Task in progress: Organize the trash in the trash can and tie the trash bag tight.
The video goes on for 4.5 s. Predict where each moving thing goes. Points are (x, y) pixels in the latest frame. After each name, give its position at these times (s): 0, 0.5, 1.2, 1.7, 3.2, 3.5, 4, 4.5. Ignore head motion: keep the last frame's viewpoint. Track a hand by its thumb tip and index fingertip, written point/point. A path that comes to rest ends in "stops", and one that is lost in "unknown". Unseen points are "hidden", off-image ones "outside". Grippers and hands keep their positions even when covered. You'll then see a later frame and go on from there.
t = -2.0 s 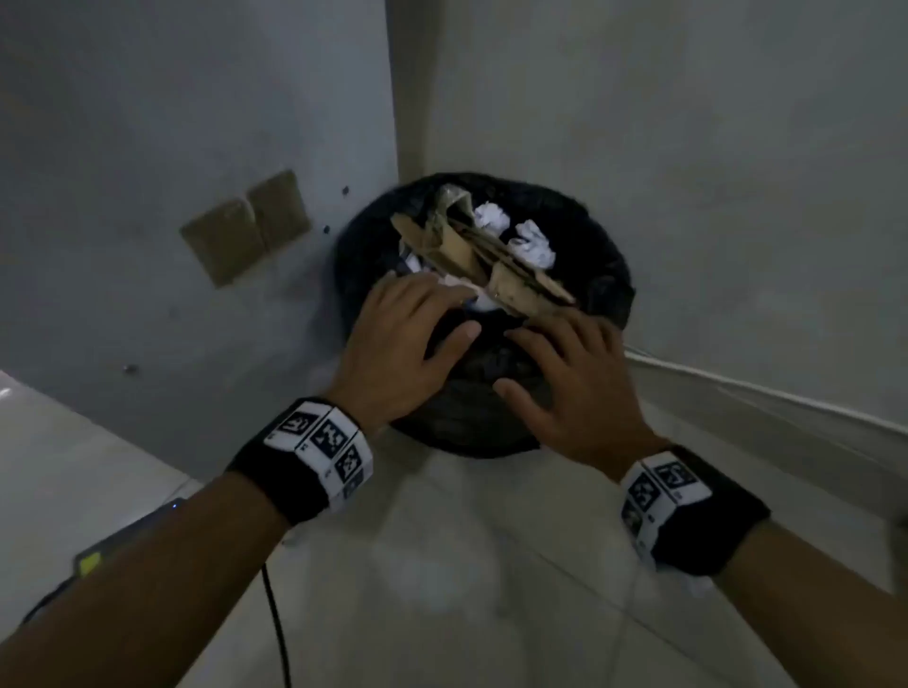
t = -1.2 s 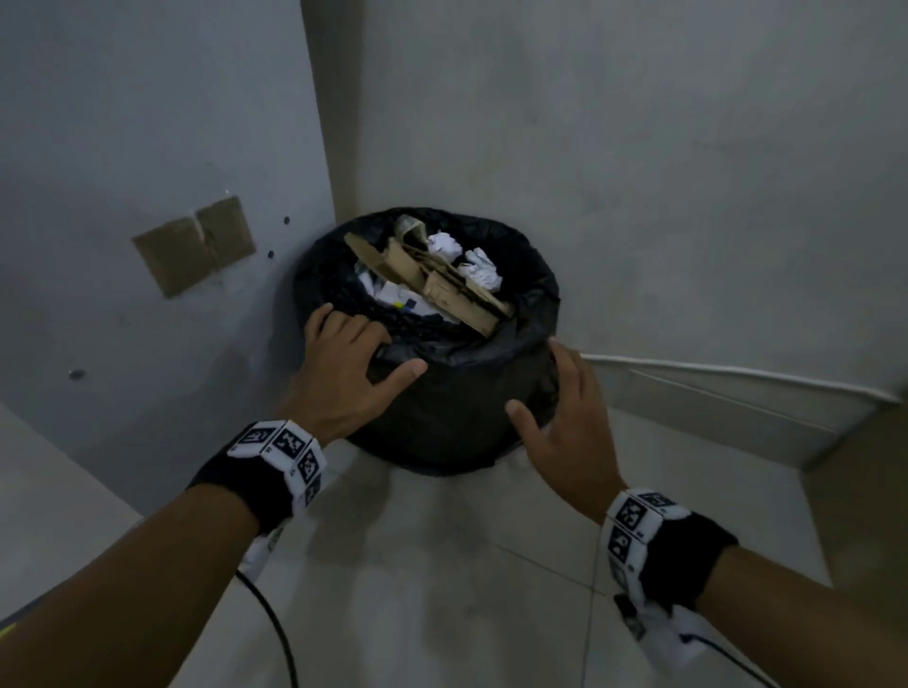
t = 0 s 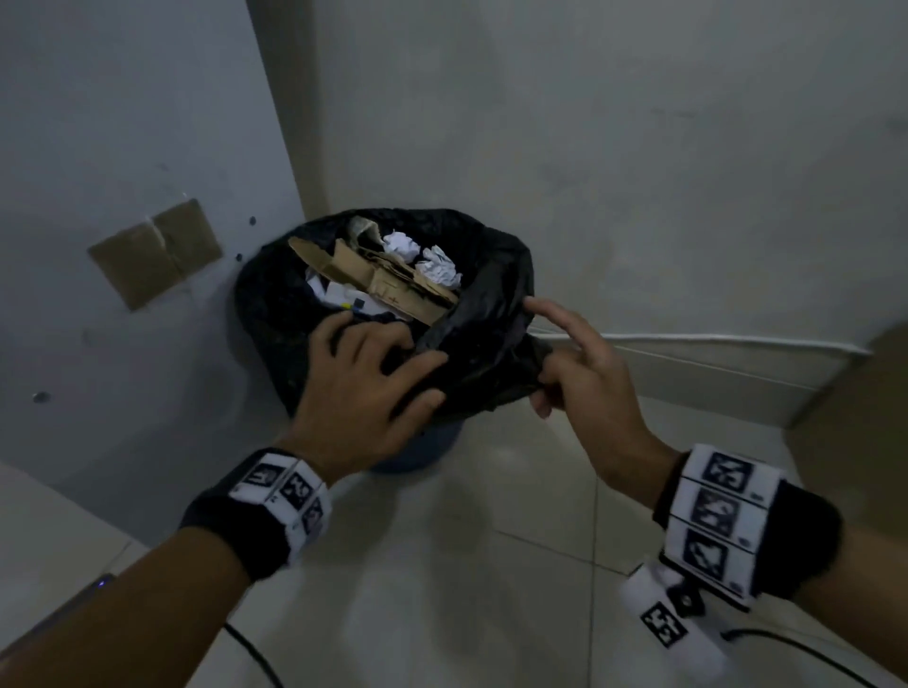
black trash bag with red drawstrings: (393, 315) (379, 303) (414, 304) (427, 299) (400, 300) (408, 300) (399, 309) (390, 304)
left hand: (436, 383)/(429, 353) (361, 337)/(354, 359) (445, 352)/(429, 346) (446, 352)/(398, 389) (498, 352)/(461, 319) (492, 359)/(457, 383) (346, 342)/(336, 366) (475, 346)/(471, 328)
right hand: (549, 365)/(526, 304) (437, 351)/(426, 323) (555, 284)/(562, 287) (584, 314)/(588, 321) (563, 303)/(527, 356) (593, 277)/(585, 302) (483, 325)/(474, 344) (533, 292)/(530, 292)

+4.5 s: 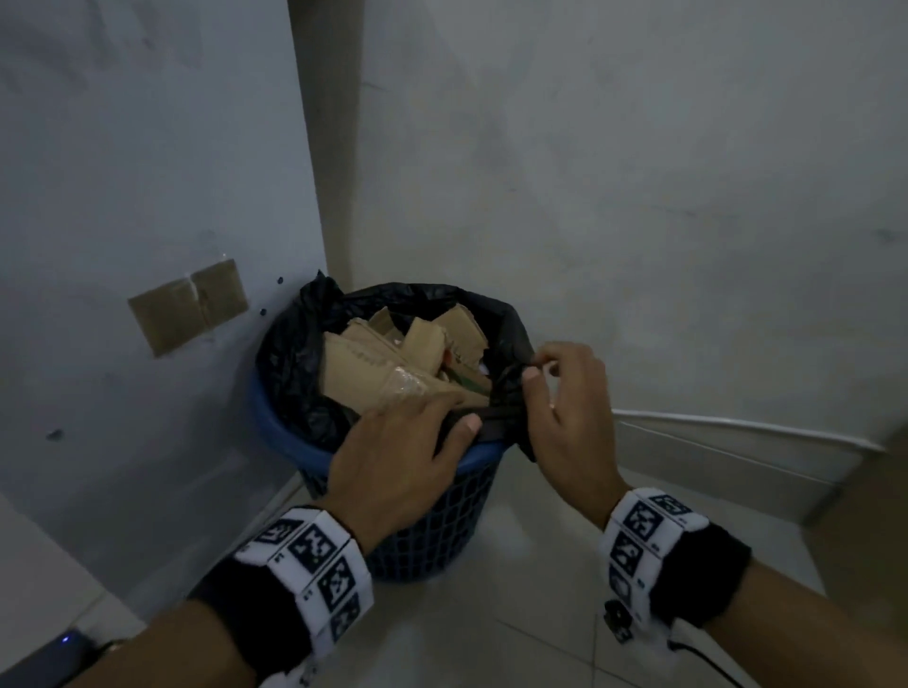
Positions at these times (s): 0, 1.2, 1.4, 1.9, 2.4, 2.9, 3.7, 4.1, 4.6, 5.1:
black trash bag with red drawstrings: (397, 369) (400, 367) (393, 365) (395, 369) (379, 366) (377, 355) (371, 358) (369, 353) (391, 352) (378, 357)
left hand: (476, 416)/(474, 397) (294, 380)/(301, 364) (403, 393)/(407, 358) (420, 432)/(364, 471) (338, 409)/(306, 446) (334, 350)/(345, 331) (460, 402)/(464, 352) (520, 345)/(527, 282) (537, 327)/(572, 317) (490, 382)/(456, 389)
right hand: (535, 367)/(533, 367) (451, 414)/(459, 442) (446, 407)/(438, 398) (531, 373)/(523, 407) (470, 344)/(460, 343) (457, 395)/(447, 387) (485, 336)/(490, 373) (518, 321)/(521, 364) (593, 289)/(577, 323) (672, 310)/(693, 325)

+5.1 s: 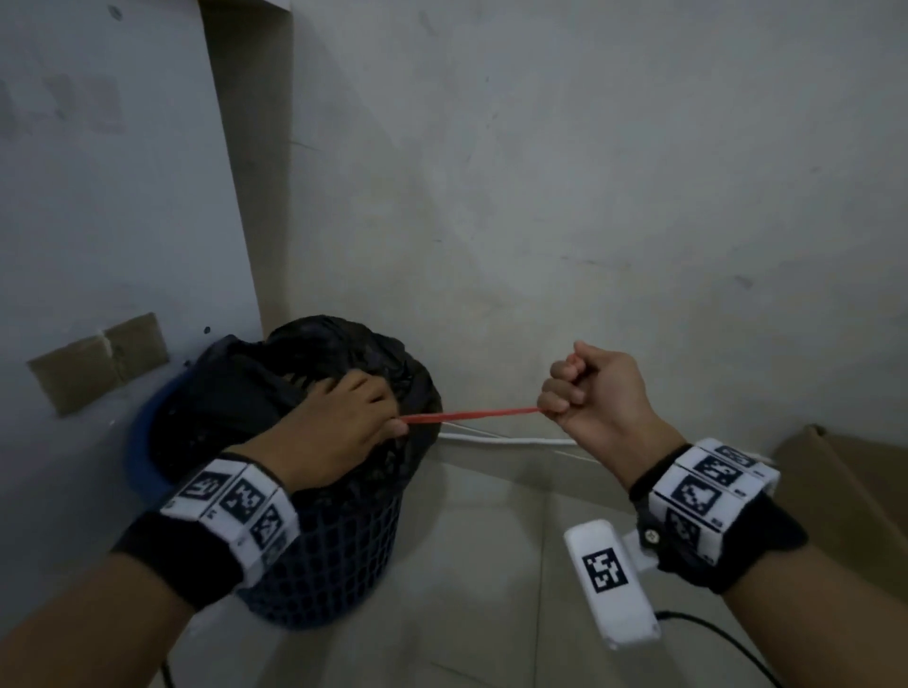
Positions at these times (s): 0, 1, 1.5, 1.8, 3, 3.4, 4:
black trash bag with red drawstrings: (298, 409) (301, 409) (335, 421) (358, 433) (352, 443) stops
left hand: (407, 427)/(381, 434) (288, 461)/(286, 482) (308, 434)/(311, 449) (305, 419)/(304, 382) (202, 327)/(258, 344) (215, 346)/(241, 340) (212, 332)/(202, 328)
right hand: (570, 352)/(584, 366) (331, 465)/(326, 430) (370, 478)/(382, 480) (421, 457)/(433, 458) (254, 473)/(235, 444) (248, 486)/(269, 478) (268, 437)/(290, 453)

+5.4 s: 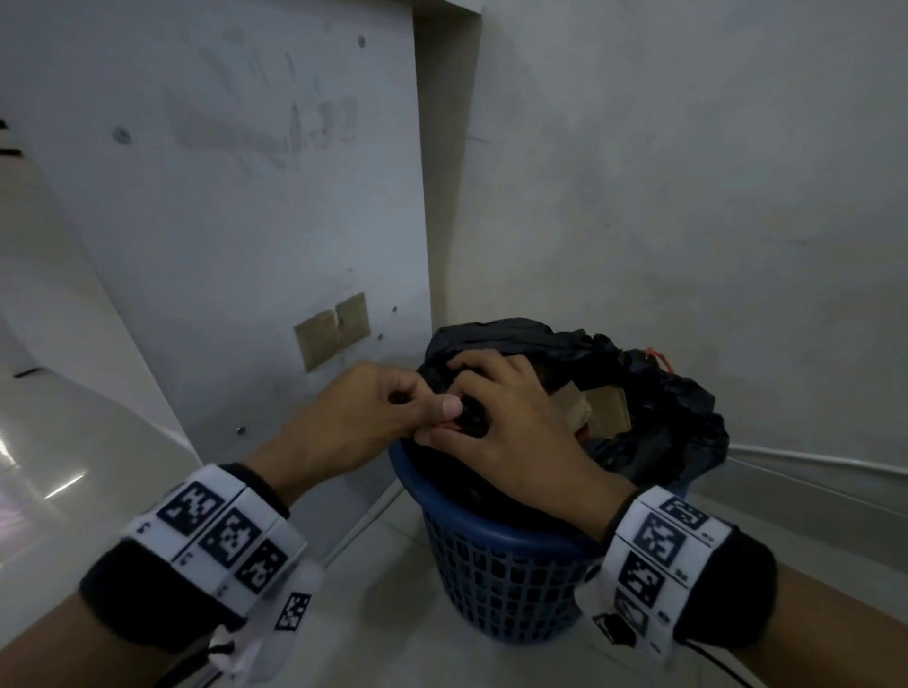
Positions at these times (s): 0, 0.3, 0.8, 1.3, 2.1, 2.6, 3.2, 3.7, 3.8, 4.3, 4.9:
left hand: (459, 395)/(442, 427) (429, 361)/(434, 401) (460, 344)/(483, 367) (413, 326)/(437, 347) (498, 316)/(522, 340) (571, 314)/(584, 343) (603, 327)/(602, 370) (576, 318)/(590, 319) (581, 323)/(562, 337) (544, 378)/(567, 329) (538, 340)/(540, 374)
right hand: (423, 435)/(443, 413) (443, 416)/(469, 420) (495, 379)/(531, 407) (543, 412)/(548, 393) (643, 399)/(614, 378) (641, 348)/(643, 344) (653, 261)/(606, 281) (567, 347)/(566, 369) (578, 328)/(583, 366) (566, 350)/(599, 388) (574, 359)/(588, 380)

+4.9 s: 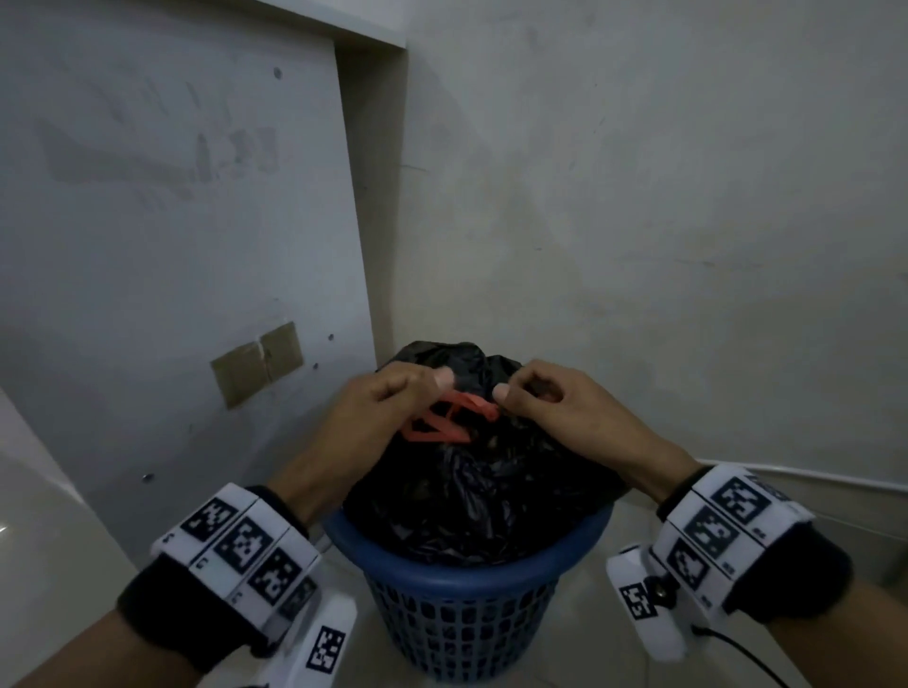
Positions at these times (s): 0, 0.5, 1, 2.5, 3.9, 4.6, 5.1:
black trash bag with red drawstrings: (475, 457) (464, 448) (469, 452) (458, 456) (460, 447) (469, 451) (453, 450)
left hand: (445, 373)/(454, 405) (341, 380)/(338, 411) (325, 287)/(374, 319) (450, 322)/(470, 312) (468, 409)/(461, 438) (458, 465)/(438, 390) (459, 427)/(456, 429)
right hand: (492, 387)/(510, 407) (556, 373)/(594, 409) (570, 316)/(588, 374) (444, 378)/(449, 402) (475, 364)/(484, 404) (538, 341)/(553, 380) (468, 410)/(464, 336)

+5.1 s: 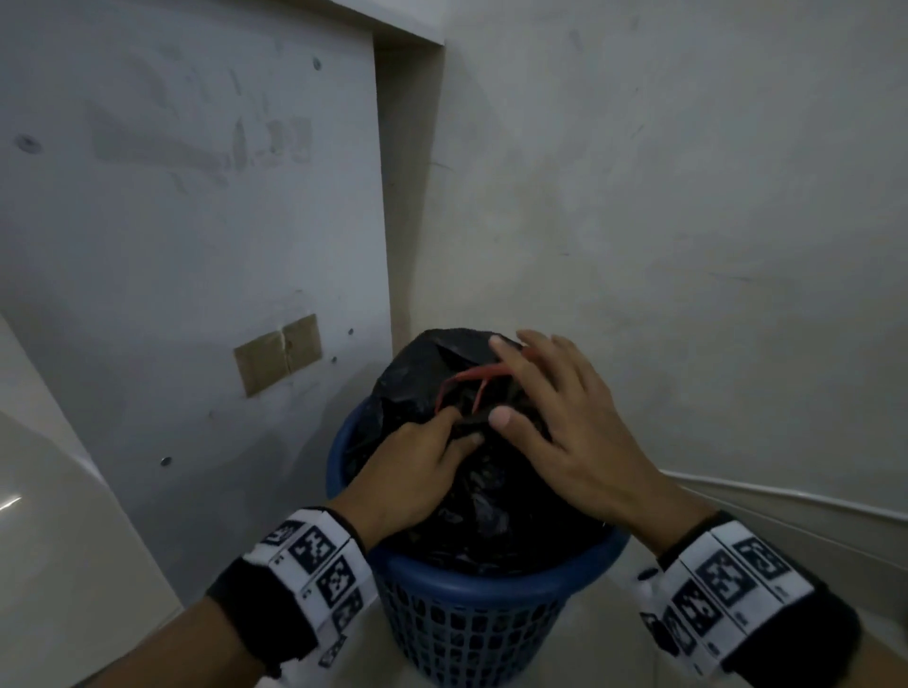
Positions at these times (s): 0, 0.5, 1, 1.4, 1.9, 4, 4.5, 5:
black trash bag with red drawstrings: (475, 454) (482, 466) (495, 467) (487, 478) (502, 478) (468, 377) (472, 335) (475, 373)
blue plastic mesh trash can: (475, 582) (475, 582) (475, 582) (475, 582) (475, 582) hidden hidden (483, 473)
left hand: (481, 430)/(477, 432) (495, 444)/(498, 405) (426, 368)/(456, 388) (487, 427)/(487, 423) (442, 391)/(424, 388) unknown
right hand: (496, 414)/(493, 338) (496, 397)/(481, 421) (457, 490)/(456, 414) (499, 391)/(510, 385) (453, 468)/(506, 459) (521, 350)/(554, 361) (516, 318)/(552, 303) (502, 339)/(538, 373)

